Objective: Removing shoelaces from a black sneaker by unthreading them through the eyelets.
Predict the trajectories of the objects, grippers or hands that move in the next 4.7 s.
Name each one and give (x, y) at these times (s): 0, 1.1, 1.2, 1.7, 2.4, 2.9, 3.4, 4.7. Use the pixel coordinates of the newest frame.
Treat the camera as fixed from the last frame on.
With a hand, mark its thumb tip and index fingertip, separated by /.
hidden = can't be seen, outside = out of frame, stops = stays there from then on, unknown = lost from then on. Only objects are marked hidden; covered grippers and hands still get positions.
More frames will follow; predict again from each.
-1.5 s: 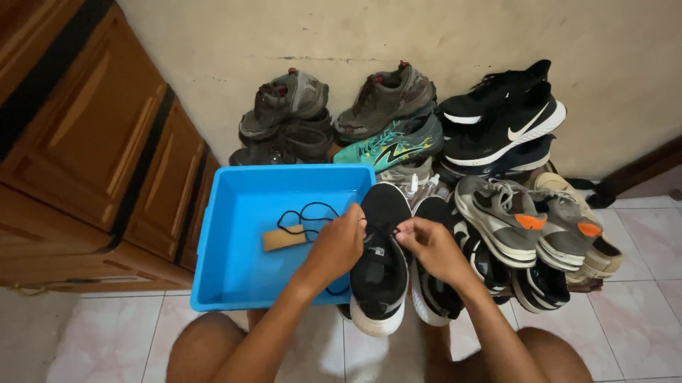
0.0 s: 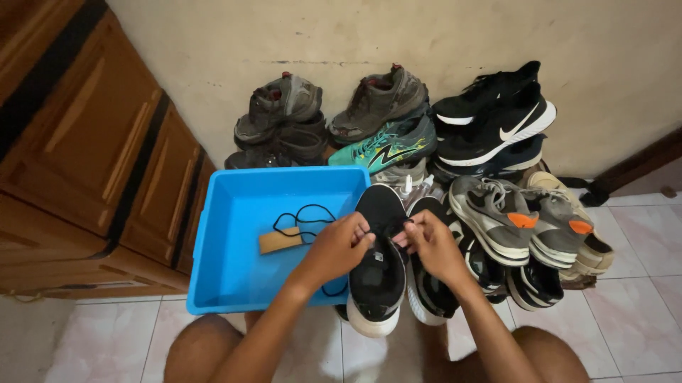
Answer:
left hand: (367, 238)/(365, 234) (361, 227)/(362, 228) (363, 228)/(363, 231) (361, 230)/(367, 228) (359, 226)/(360, 228) (357, 224)/(356, 227) (364, 230)/(362, 229) (360, 225)/(358, 235)
right hand: (409, 225)/(406, 225) (399, 235)/(397, 239) (399, 234)/(399, 239) (399, 236)/(402, 241) (404, 232)/(403, 233) (393, 238)/(400, 245) (406, 228)/(405, 233) (396, 245)/(393, 236)

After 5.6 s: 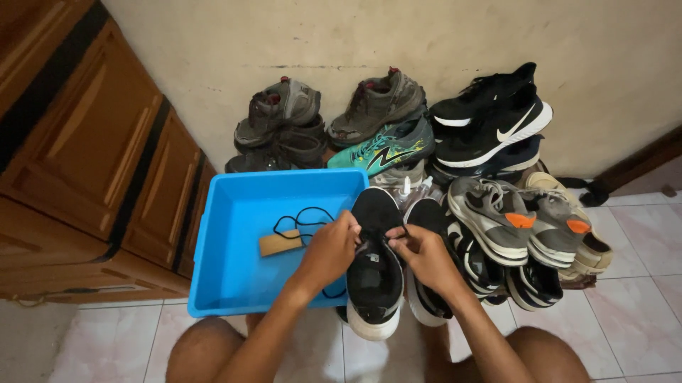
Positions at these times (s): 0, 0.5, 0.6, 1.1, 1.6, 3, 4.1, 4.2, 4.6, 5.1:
black shoelace: (384, 235) (382, 236) (382, 236) (382, 241) (384, 240) (387, 232) (411, 233) (421, 231) (416, 225) (386, 235)
left hand: (357, 226)/(355, 234) (356, 226)/(355, 234) (356, 226)/(355, 231) (355, 226)/(353, 236) (362, 240)/(360, 242) (360, 232)/(358, 239) (356, 231)/(365, 232) (361, 238)/(367, 231) (364, 245)/(364, 232) (365, 243)/(363, 238)
right hand: (393, 246)/(389, 238) (395, 237)/(390, 235) (392, 242)/(394, 237) (400, 237)/(397, 233) (404, 234)/(399, 231) (392, 240)/(398, 235) (416, 221)/(414, 226) (425, 217)/(418, 224) (467, 207)/(441, 207) (399, 237)/(421, 224)

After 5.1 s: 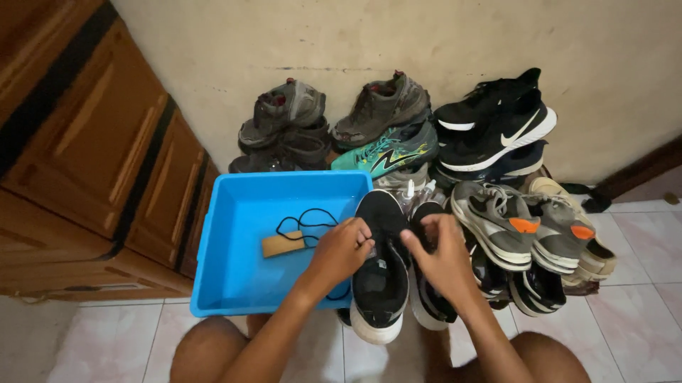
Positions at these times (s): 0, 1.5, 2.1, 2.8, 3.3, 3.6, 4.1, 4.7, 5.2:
black shoelace: (390, 236) (383, 234) (383, 235) (380, 234) stops
left hand: (369, 244)/(367, 239) (366, 235)/(368, 234) (363, 230)/(364, 233) (361, 222)/(366, 221) (365, 243)/(365, 240) (361, 235)/(363, 239) (354, 234)/(358, 237) (360, 240)/(361, 240) (360, 237)/(359, 242)
right hand: (403, 238)/(425, 225) (403, 254)/(399, 235) (399, 250)/(399, 234) (402, 253)/(404, 238) (404, 234)/(400, 236) (392, 242)/(392, 238) (389, 247)/(390, 240) (391, 243)/(391, 236) (393, 242)/(392, 236)

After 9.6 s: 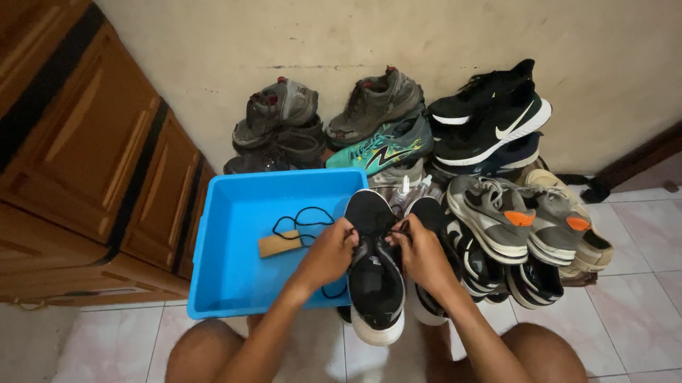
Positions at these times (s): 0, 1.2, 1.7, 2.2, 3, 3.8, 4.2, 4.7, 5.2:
black shoelace: (380, 235) (380, 236) (386, 239) (386, 238) (384, 235) (383, 234) (381, 235) (385, 234) (408, 226)
left hand: (353, 235)/(353, 240) (352, 236)/(356, 242) (358, 241)/(358, 244) (356, 241)/(358, 243) (348, 233)/(352, 239) (347, 228)/(351, 235) (354, 227)/(355, 241) (359, 227)/(355, 244) (363, 244)/(360, 237)
right hand: (394, 237)/(391, 233) (395, 243)/(388, 235) (392, 244)/(388, 239) (385, 244)/(387, 240) (398, 237)/(392, 235) (395, 235)/(394, 229) (394, 240)/(391, 233) (388, 245)/(387, 234) (416, 221)/(411, 221)

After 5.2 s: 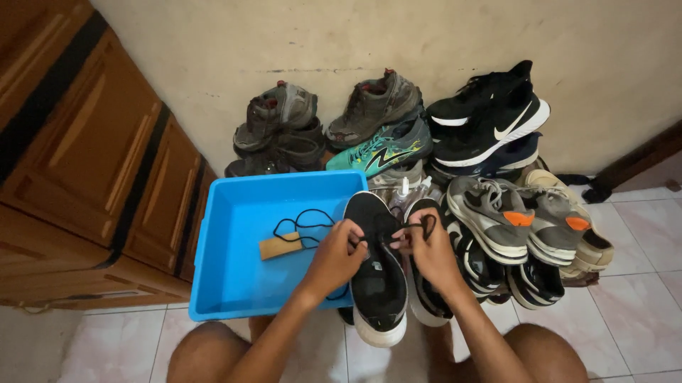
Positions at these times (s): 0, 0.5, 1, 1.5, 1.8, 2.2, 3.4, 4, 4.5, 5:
black shoelace: (407, 227) (442, 206) (385, 238) (378, 232) stops
left hand: (363, 246)/(360, 239) (357, 243)/(359, 238) (356, 235)/(358, 236) (364, 237)/(367, 222) (359, 236)/(363, 227) (352, 230)/(353, 232) (357, 239)/(357, 239) stops
right hand: (415, 222)/(410, 222) (469, 199)/(466, 201) (423, 229)/(429, 198) (391, 242)/(385, 229) (390, 241)/(387, 237) (389, 236)/(383, 237) (388, 241)/(386, 232) stops

